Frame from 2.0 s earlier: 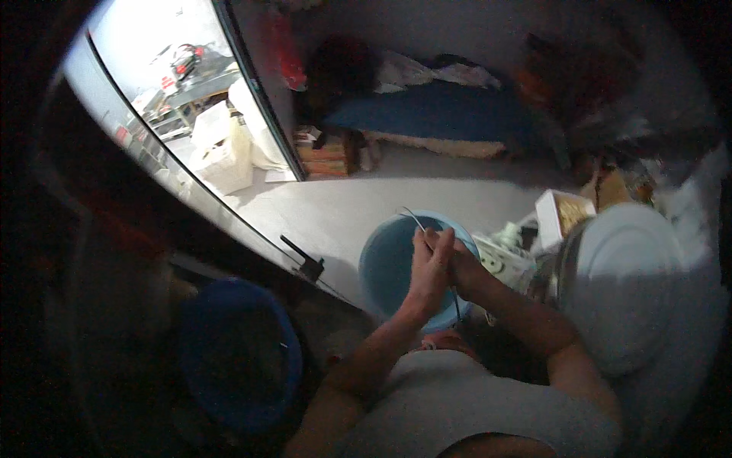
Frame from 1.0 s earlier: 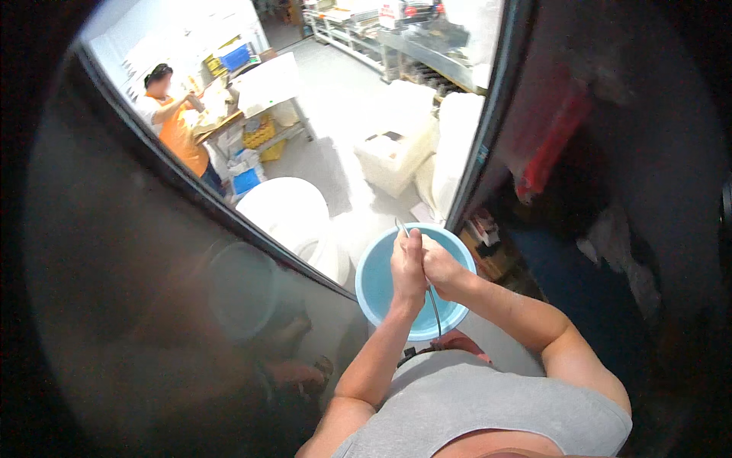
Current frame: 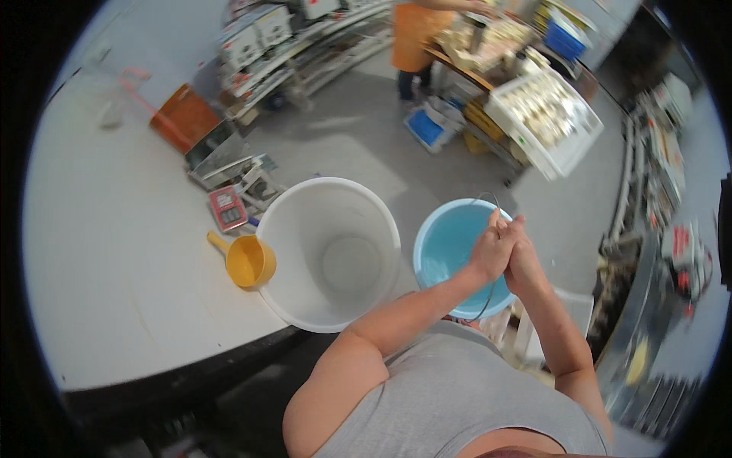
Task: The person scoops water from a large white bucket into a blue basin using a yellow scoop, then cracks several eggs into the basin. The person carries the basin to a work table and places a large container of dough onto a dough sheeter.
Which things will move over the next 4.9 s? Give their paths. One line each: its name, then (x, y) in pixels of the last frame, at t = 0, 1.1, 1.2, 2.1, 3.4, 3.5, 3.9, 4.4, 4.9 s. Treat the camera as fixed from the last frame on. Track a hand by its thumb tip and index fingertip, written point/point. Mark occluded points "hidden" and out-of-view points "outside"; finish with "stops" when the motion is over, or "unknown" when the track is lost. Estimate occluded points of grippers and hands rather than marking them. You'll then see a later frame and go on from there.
light blue plastic bucket: (463, 258) (356, 148) (352, 149) (310, 184) (306, 193) stops
yellow plastic scoop: (248, 261) (248, 261) (248, 261) (248, 261) (248, 261) (250, 266) (257, 230) (242, 153) (254, 109)
left hand: (518, 219)/(498, 218) (333, 107)/(331, 120) (330, 110)/(328, 122) (306, 181)/(303, 204) (309, 179)/(308, 203) (307, 179)/(306, 203) (301, 175)/(304, 199) (247, 93)/(240, 94) (271, 54)/(262, 54)
right hand: (504, 222)/(492, 230) (327, 113)/(335, 120) (323, 115)/(331, 121) (298, 174)/(297, 175) (232, 230)/(218, 240) (228, 244)/(219, 256) (254, 194)/(244, 198) (259, 116)/(248, 123) (269, 82)/(256, 85)

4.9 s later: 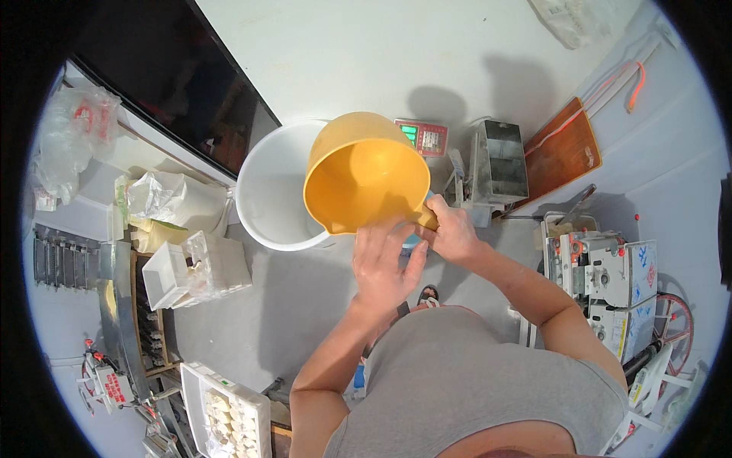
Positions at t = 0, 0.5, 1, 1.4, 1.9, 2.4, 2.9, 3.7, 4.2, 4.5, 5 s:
yellow plastic scoop: (368, 177) (362, 159) (354, 169) (358, 172) (347, 193) (374, 201) (390, 224) (402, 236) (412, 218) (414, 217) (414, 209)
left hand: (418, 246)/(414, 226) (395, 214)/(382, 190) (391, 221)/(383, 196) (305, 247)/(308, 245) (345, 307)/(346, 310) (362, 313)/(362, 307) (324, 320)/(318, 313) (326, 303)/(316, 289) (276, 246)/(273, 260) stops
right hand: (411, 227)/(426, 208) (423, 212)/(439, 196) (422, 219)/(437, 202) (416, 216)/(428, 199) (400, 228)/(413, 209) (414, 235)/(426, 220) (421, 258)/(435, 249) (419, 258)/(426, 271) (415, 245)/(417, 249) (412, 242)/(414, 244) (411, 234)/(416, 232)

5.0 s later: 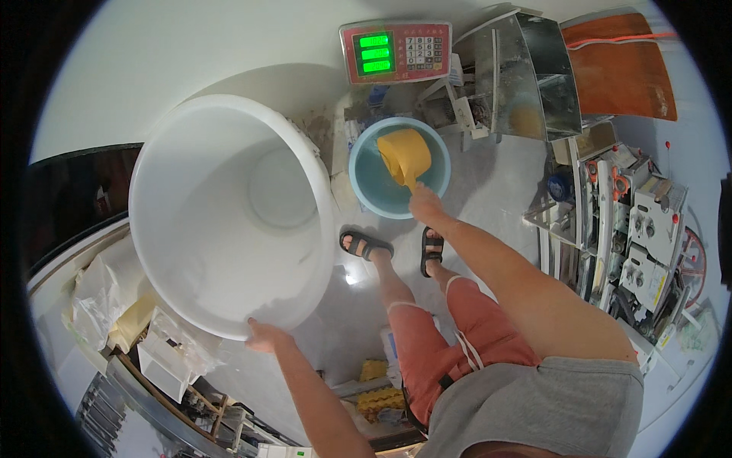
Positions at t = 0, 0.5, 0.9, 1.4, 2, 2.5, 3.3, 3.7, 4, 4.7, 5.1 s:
yellow plastic scoop: (404, 156) (387, 161) (381, 168) (395, 167) (422, 180) (302, 218) (220, 175) (214, 186) (216, 200) (434, 142) (411, 162)
left hand: (249, 318)/(252, 331) (247, 321)/(248, 333) (244, 323)/(248, 331) (244, 319)/(247, 324) (246, 315)/(247, 331) (250, 314)/(252, 327) (260, 320)/(258, 327) (282, 312)/(280, 320) (291, 310)/(289, 318) (285, 314)/(289, 321) (360, 282)/(368, 283)
right hand: (413, 198)/(417, 189) (404, 200)/(404, 191) (409, 192)/(410, 188) (419, 202)/(424, 197) (450, 230)/(454, 222) (370, 288)/(384, 281) (243, 212)/(247, 202) (275, 201)/(265, 188) (294, 200)/(276, 191) (465, 217)/(465, 203) (456, 190)/(451, 175)

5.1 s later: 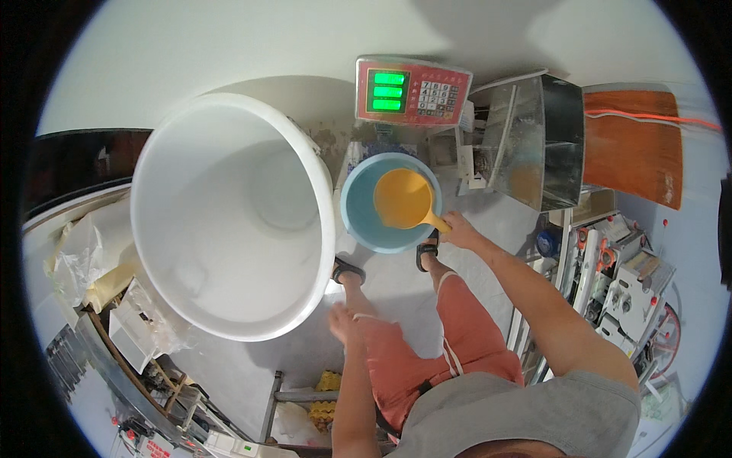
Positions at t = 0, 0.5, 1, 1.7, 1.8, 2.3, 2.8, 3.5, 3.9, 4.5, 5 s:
light blue plastic bucket: (387, 204) (388, 203) (400, 232) (356, 403) (336, 408) (277, 386) (272, 375) (377, 335) (427, 292) (403, 220) (392, 204)
yellow plastic scoop: (404, 199) (404, 195) (423, 202) (380, 266) (318, 278) (162, 285) (166, 264) (452, 173) (490, 200) (422, 189) (403, 187)
left hand: (332, 304)/(339, 306) (350, 181)/(340, 182) (347, 230)/(344, 227) (317, 353)/(328, 341) (302, 348)/(314, 337) (282, 328)/(294, 313) (277, 326)/(289, 311) (294, 312)/(302, 288) (355, 290)/(338, 264) (369, 239)/(354, 225) (355, 230)/(342, 219)
right hand: (441, 235)/(440, 219) (420, 240)/(418, 228) (460, 250)/(459, 238) (518, 385)/(514, 353) (492, 408)/(490, 373) (326, 434)/(324, 411) (328, 415)/(327, 389) (546, 317)/(543, 282) (533, 284)/(530, 267) (463, 228)/(464, 222) (441, 216)/(440, 207)

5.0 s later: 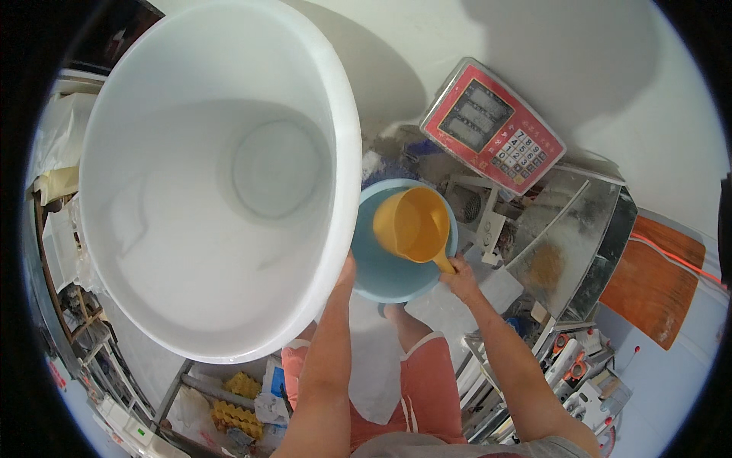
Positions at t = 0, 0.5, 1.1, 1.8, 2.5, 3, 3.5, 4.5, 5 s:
yellow plastic scoop: (413, 227) (412, 237) (392, 255) (393, 226) (382, 226) (389, 239) (392, 256) (456, 330) (218, 230)
left hand: (340, 249)/(331, 230) (341, 259)/(326, 245) (147, 302)/(157, 300) (162, 297)/(153, 306) (165, 298)/(155, 306) (165, 294)/(155, 304) (167, 294)/(155, 305) (171, 295)/(157, 305) (178, 299)/(158, 307)
right hand: (440, 276)/(441, 266) (431, 293)/(436, 278) (391, 303)/(395, 307) (381, 266)/(384, 262) (387, 270)/(390, 271) (385, 294)/(388, 293) (390, 313)/(392, 310) (453, 418)/(462, 407) (280, 355)/(303, 354)

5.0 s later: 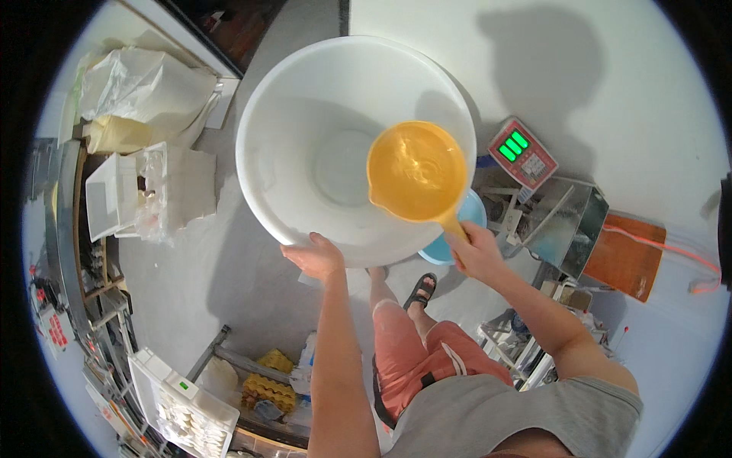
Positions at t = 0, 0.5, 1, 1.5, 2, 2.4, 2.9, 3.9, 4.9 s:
yellow plastic scoop: (417, 173) (339, 132) (328, 136) (515, 205) (451, 218) (442, 224) (452, 227) (466, 231) (386, 176)
right hand: (445, 237)/(450, 243) (351, 162)/(359, 164) (379, 177)/(375, 167) (509, 273)/(506, 265) (445, 248)/(448, 243) (432, 245)/(435, 244) (462, 257)/(457, 255) (478, 273)/(470, 265) (411, 236)/(403, 219)

